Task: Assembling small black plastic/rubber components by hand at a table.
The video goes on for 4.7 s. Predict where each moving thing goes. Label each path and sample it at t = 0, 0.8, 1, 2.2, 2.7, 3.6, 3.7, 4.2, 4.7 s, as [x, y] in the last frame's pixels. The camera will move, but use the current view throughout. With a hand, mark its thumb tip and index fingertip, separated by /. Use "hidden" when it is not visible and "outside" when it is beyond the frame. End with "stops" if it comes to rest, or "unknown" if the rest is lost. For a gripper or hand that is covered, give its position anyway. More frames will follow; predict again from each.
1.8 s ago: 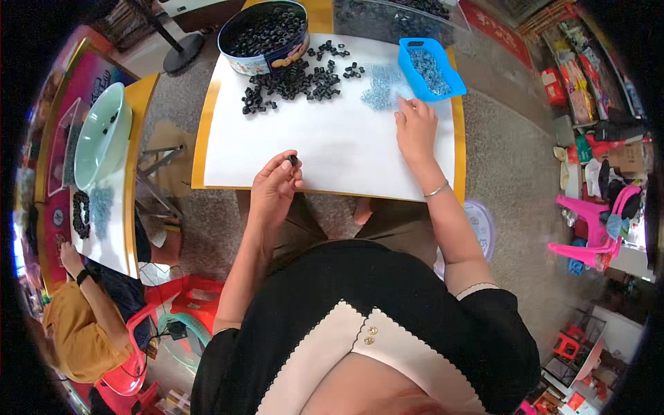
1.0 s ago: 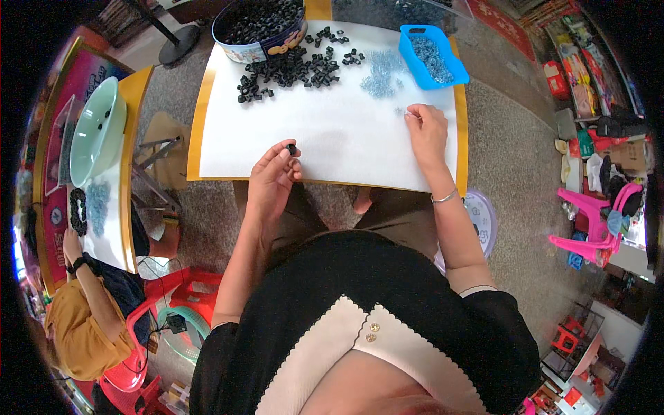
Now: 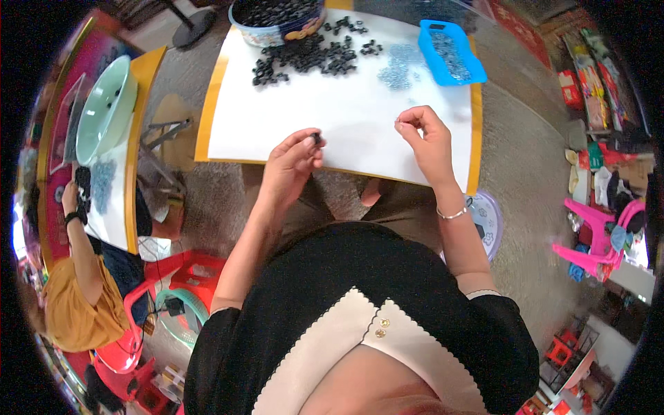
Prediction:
small black ring component: [315, 138] [333, 148] [324, 152] [296, 128] [299, 130] hidden hidden hidden hidden
tiny translucent blue plastic pin: [396, 122] hidden hidden [304, 117] [304, 128] hidden hidden hidden hidden
left hand: [309, 138]/[317, 131] [324, 150]/[336, 140] [317, 152]/[333, 145] [285, 130]/[297, 116] [289, 132]/[299, 120] [312, 148]/[328, 141] [312, 148]/[329, 141] [319, 143]/[333, 137] [324, 138]/[338, 137]
right hand: [399, 125]/[402, 121] [339, 153]/[342, 141] [329, 154]/[326, 140] [310, 121]/[302, 113] [312, 129]/[307, 123] [321, 144]/[322, 138] [320, 153]/[321, 143] [321, 159]/[313, 140] [332, 144]/[322, 133]

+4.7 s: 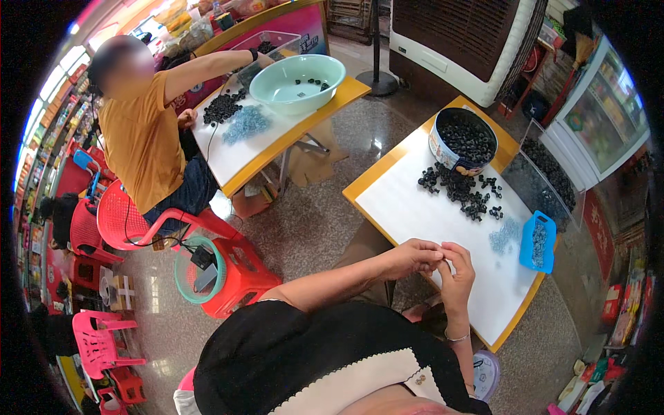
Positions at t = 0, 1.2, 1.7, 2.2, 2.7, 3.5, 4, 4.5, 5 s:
left hand: [439, 252]/[444, 258] [455, 255]/[458, 267] [458, 256]/[459, 265] [452, 251]/[457, 258] [453, 243]/[460, 252] [459, 249]/[461, 261] [454, 252]/[460, 254] [453, 257]/[451, 261] [451, 250]/[453, 262]
right hand: [441, 260]/[442, 249] [462, 262]/[451, 254] [457, 266]/[459, 255] [460, 259]/[462, 254] [459, 259]/[464, 250] [459, 260]/[458, 249] [471, 262]/[468, 261] [459, 259]/[462, 268] [457, 262]/[462, 259]

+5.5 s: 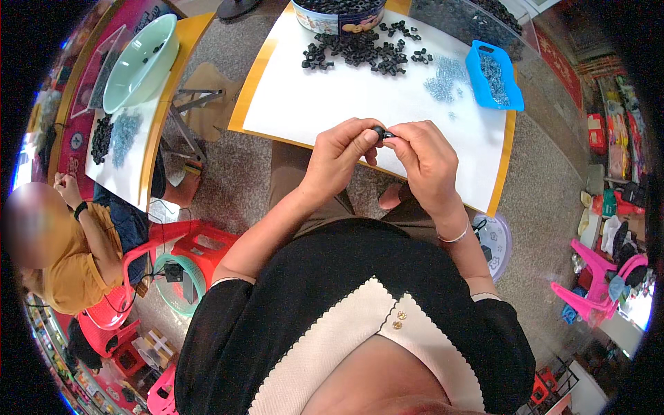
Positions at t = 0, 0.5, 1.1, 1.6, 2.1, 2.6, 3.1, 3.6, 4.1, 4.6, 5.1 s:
left hand: [375, 133]/[383, 128] [378, 139]/[386, 140] [379, 137]/[384, 158] [378, 146]/[384, 155] [376, 128]/[387, 136] [375, 128]/[392, 137] [374, 131]/[386, 126] [373, 131]/[383, 128] [374, 134]/[383, 129] [379, 138]/[388, 142] [366, 123]/[377, 137]
right hand: [391, 141]/[396, 133] [384, 151]/[398, 145] [377, 156]/[384, 139] [381, 156]/[380, 139] [388, 143]/[380, 127] [390, 143]/[384, 130] [395, 139]/[391, 127] [397, 138]/[393, 130] [393, 142]/[390, 131] [383, 150]/[386, 131] [375, 147]/[378, 128]

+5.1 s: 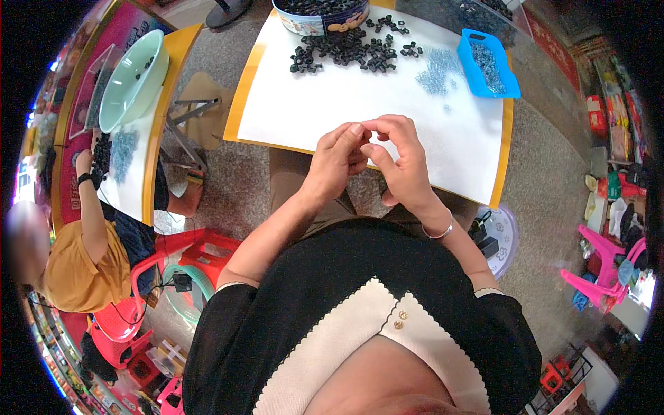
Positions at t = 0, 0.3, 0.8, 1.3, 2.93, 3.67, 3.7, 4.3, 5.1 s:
small black ring component: hidden hidden hidden hidden hidden [333, 95] [336, 98] [359, 118] [348, 131]
left hand: [357, 124]/[371, 137] [354, 121]/[376, 127] [364, 137]/[368, 125] [368, 135]/[369, 122] [311, 95]/[312, 92] [324, 96]/[335, 91] [328, 100]/[341, 94] [351, 116]/[362, 111] [337, 129]/[346, 123]
right hand: [368, 147]/[369, 128] [374, 142]/[376, 123] [383, 140]/[382, 130] [387, 127]/[385, 122] [380, 97]/[380, 93] [367, 105]/[366, 98] [362, 106]/[360, 98] [380, 119]/[377, 109] [447, 115]/[450, 108]

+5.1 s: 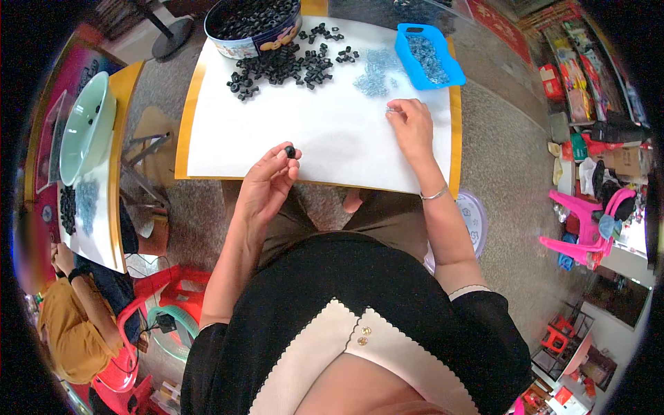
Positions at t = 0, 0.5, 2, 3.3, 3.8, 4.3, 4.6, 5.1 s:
small black ring component: [290, 151] [280, 124] stops
tiny translucent blue plastic pin: [390, 110] [390, 114] [370, 128] [385, 129] [383, 125] [388, 127] [385, 137] [379, 139]
left hand: [280, 151]/[288, 143] [278, 125]/[277, 115] [368, 130]/[368, 129] [265, 112]/[262, 107] [321, 138]/[319, 133] [365, 134]/[366, 133] [377, 130]/[381, 136] [375, 139]/[375, 138]
right hand: [391, 114]/[393, 108] [394, 118]/[394, 110] [376, 129]/[379, 132] [393, 137]/[396, 132] [393, 139]/[396, 132] [392, 131]/[388, 127] [389, 141]/[387, 133] [385, 138]/[382, 141]

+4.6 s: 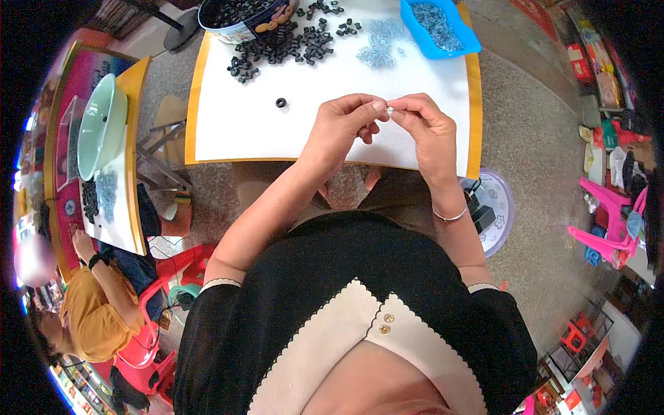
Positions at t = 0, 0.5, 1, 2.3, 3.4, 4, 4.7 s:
small black ring component: [281, 103] [281, 103] [281, 103] [290, 168] [263, 141] [266, 147] [270, 148]
tiny translucent blue plastic pin: [389, 110] [384, 112] [379, 113] hidden [265, 137] [260, 151] [265, 150]
left hand: [379, 103]/[386, 109] [379, 113]/[380, 112] [271, 93]/[264, 88] [276, 169]/[291, 160] [248, 146]/[259, 135] [255, 149]/[265, 139] [259, 151]/[270, 141]
right hand: [394, 114]/[392, 106] [391, 111]/[389, 115] [384, 114]/[384, 113] [283, 164]/[288, 154] [269, 141]/[263, 133] [269, 148]/[260, 143] [272, 153]/[266, 147]

